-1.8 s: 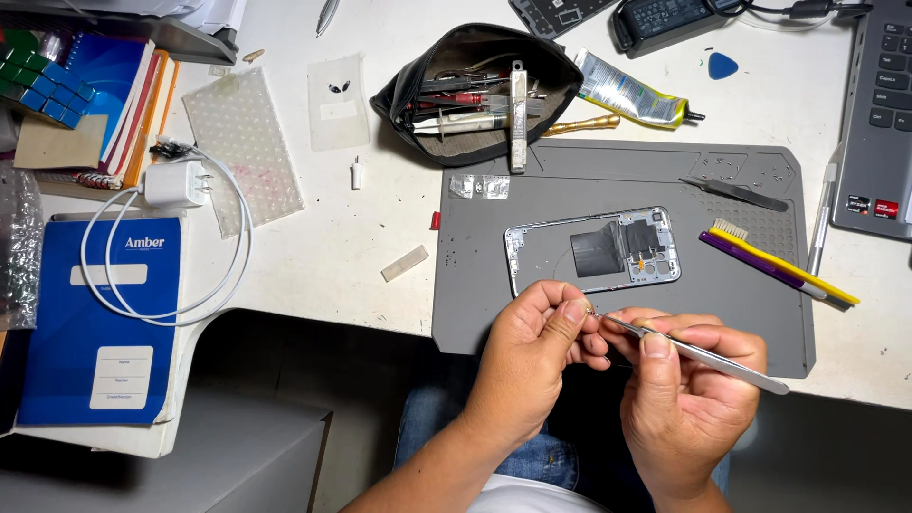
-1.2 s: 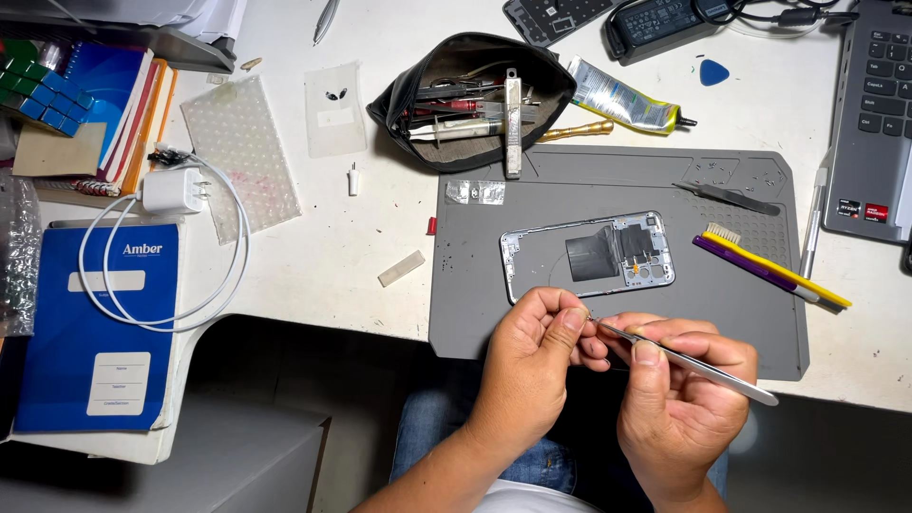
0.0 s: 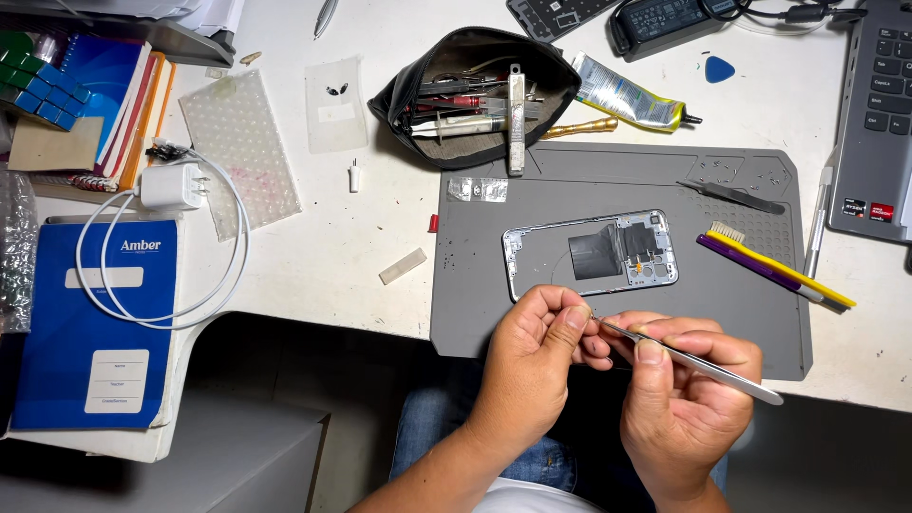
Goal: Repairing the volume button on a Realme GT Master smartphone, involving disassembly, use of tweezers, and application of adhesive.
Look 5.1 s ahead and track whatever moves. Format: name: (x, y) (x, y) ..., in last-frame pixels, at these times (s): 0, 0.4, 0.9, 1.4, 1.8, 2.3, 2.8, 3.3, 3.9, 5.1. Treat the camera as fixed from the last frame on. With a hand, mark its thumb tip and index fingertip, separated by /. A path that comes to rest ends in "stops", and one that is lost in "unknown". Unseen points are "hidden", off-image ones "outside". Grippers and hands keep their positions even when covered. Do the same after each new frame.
straight silver tweezers: (690, 361) (689, 361) (689, 361) (688, 361) (687, 361) (689, 360) (688, 358) (688, 356) (689, 357) (735, 378)
right hand: (651, 341)/(682, 343) (648, 341)/(680, 344) (648, 341)/(680, 344) (647, 341)/(679, 344) (649, 340)/(678, 344) (651, 340)/(681, 343) (649, 339)/(679, 339) (646, 336)/(676, 336) (650, 338)/(681, 338) (694, 361)/(722, 359)

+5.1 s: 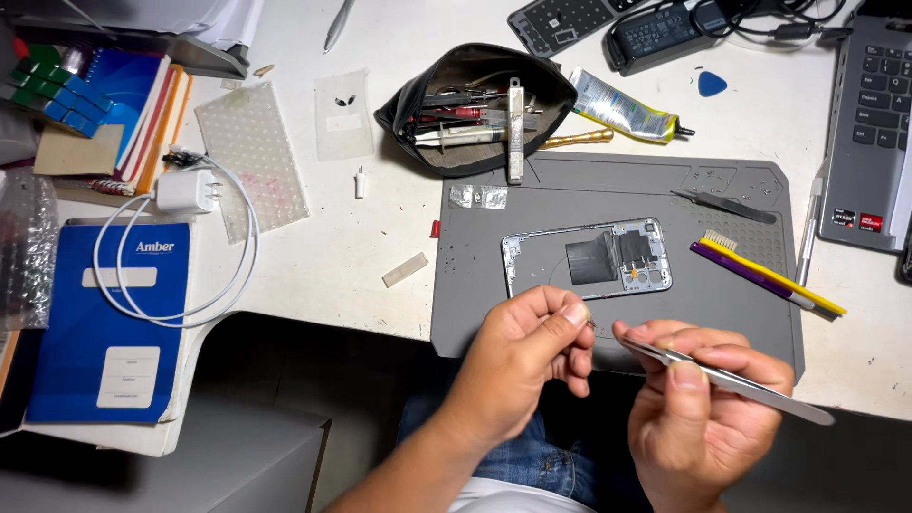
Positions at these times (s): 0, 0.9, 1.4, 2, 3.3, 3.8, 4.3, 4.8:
straight silver tweezers: (724, 379) (776, 364) (780, 390) (769, 388) (742, 383) (808, 380) (753, 339) (675, 369)
tiny phone button part: (591, 323) (621, 334) (632, 354) (629, 349) (613, 353) (611, 332) (575, 291) (579, 336)
left hand: (582, 309)/(585, 326) (621, 331)/(613, 344) (635, 348)/(621, 360) (634, 343)/(626, 361) (617, 344)/(607, 357) (614, 318)/(605, 325) (563, 280)/(574, 292) (560, 292)/(569, 297)
right hand: (685, 363)/(711, 361) (734, 358)/(752, 345) (720, 369)/(747, 364) (715, 369)/(741, 364) (691, 367)/(722, 363) (763, 360)/(781, 347) (716, 337)/(734, 320) (624, 360)/(640, 347)

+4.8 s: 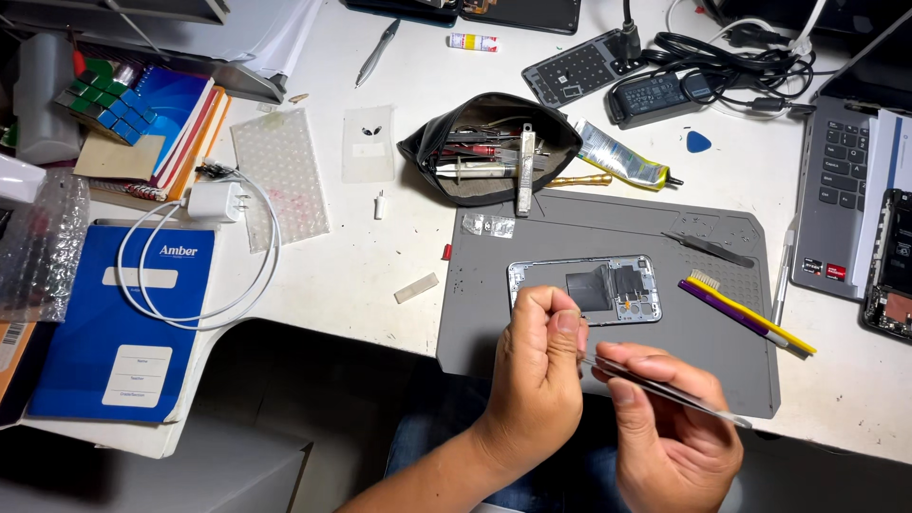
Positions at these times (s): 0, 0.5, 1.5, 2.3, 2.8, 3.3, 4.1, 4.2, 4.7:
straight silver tweezers: (667, 390) (739, 375) (688, 363) (641, 358) (640, 363) (625, 366) stops
tiny phone button part: (581, 356) (570, 324) (586, 338) (592, 343) (590, 350) (578, 356) stops
left hand: (566, 315)/(573, 320) (557, 316)/(563, 329) (576, 328)/(579, 339) (580, 336)/(580, 343) (553, 334)/(553, 341) (569, 356)/(575, 367) (572, 356)/(578, 367) (568, 353)/(576, 366) (565, 359)/(577, 365)
right hand: (621, 380)/(636, 369) (716, 371)/(720, 359) (649, 362)/(675, 353) (605, 348)/(598, 354) (606, 353)/(600, 363) (591, 360)/(588, 374) (592, 361)/(586, 367) (593, 363)/(589, 377) (591, 369)/(585, 369)

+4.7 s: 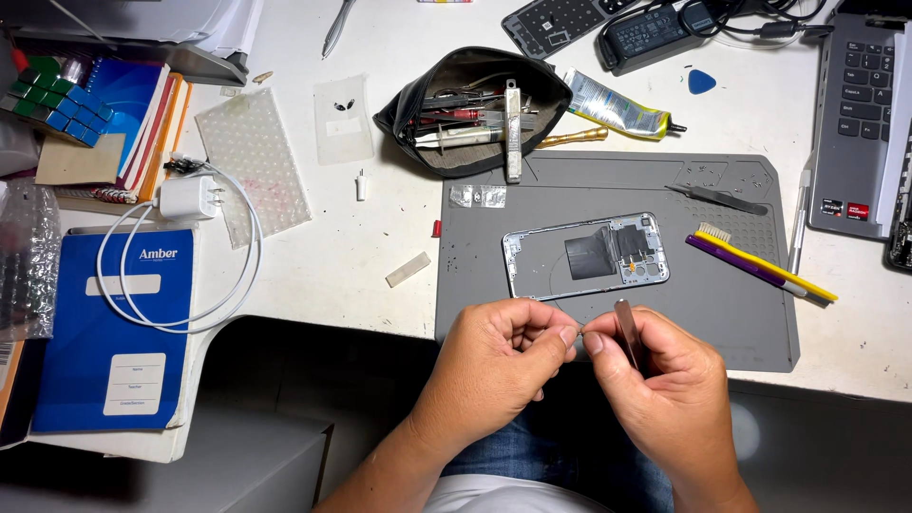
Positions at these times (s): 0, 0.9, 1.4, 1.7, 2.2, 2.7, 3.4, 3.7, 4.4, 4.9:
left hand: (567, 334)/(580, 338) (570, 327)/(579, 328) (569, 329)/(578, 329) (569, 328)/(581, 333) (573, 328)/(586, 335) (572, 325)/(584, 330) (575, 322)/(586, 320) stops
right hand: (596, 340)/(589, 342) (594, 330)/(588, 330) (594, 332)/(590, 332) (594, 332)/(590, 332) (595, 329)/(594, 338) (599, 327)/(591, 331) (596, 325)/(592, 332) (600, 323)/(594, 333) (597, 320)/(592, 321) (608, 326)/(592, 319)

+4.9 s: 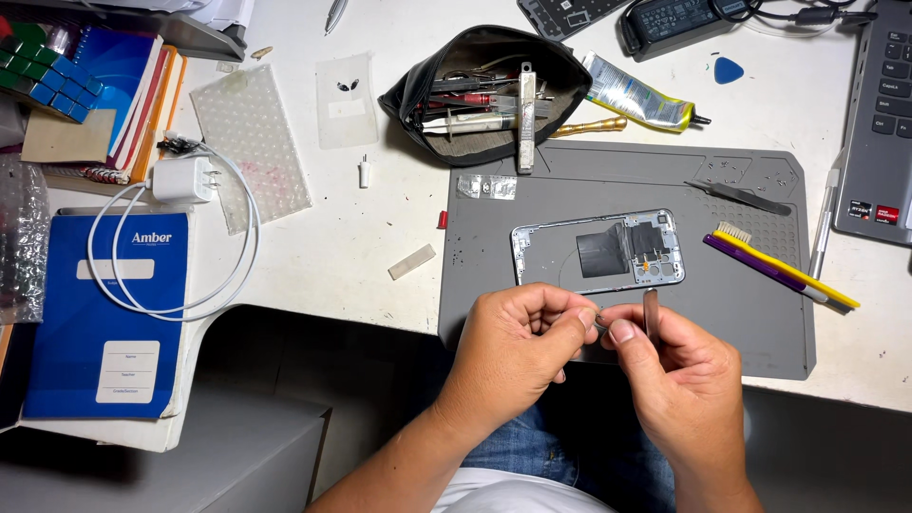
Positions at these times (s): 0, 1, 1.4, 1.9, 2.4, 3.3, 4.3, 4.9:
straight silver tweezers: (653, 322) (698, 371) (706, 360) (730, 340) (701, 362) (685, 364) (681, 352) (707, 363)
tiny phone button part: (600, 322) (626, 328) (640, 336) (655, 324) (631, 344) (627, 341) stops
left hand: (588, 316)/(599, 317) (615, 325)/(625, 330) (633, 334)/(639, 339) (526, 304)/(523, 340) (617, 334)/(630, 351) (617, 344)/(619, 347) (610, 340)/(611, 348) (609, 335)/(611, 337)
right hand: (619, 326)/(603, 319) (640, 343)/(643, 333) (659, 333)/(652, 336) (675, 325)/(668, 326) (652, 344)/(645, 344) (642, 345)/(634, 349) (646, 339)/(633, 346) (654, 342)/(654, 334)

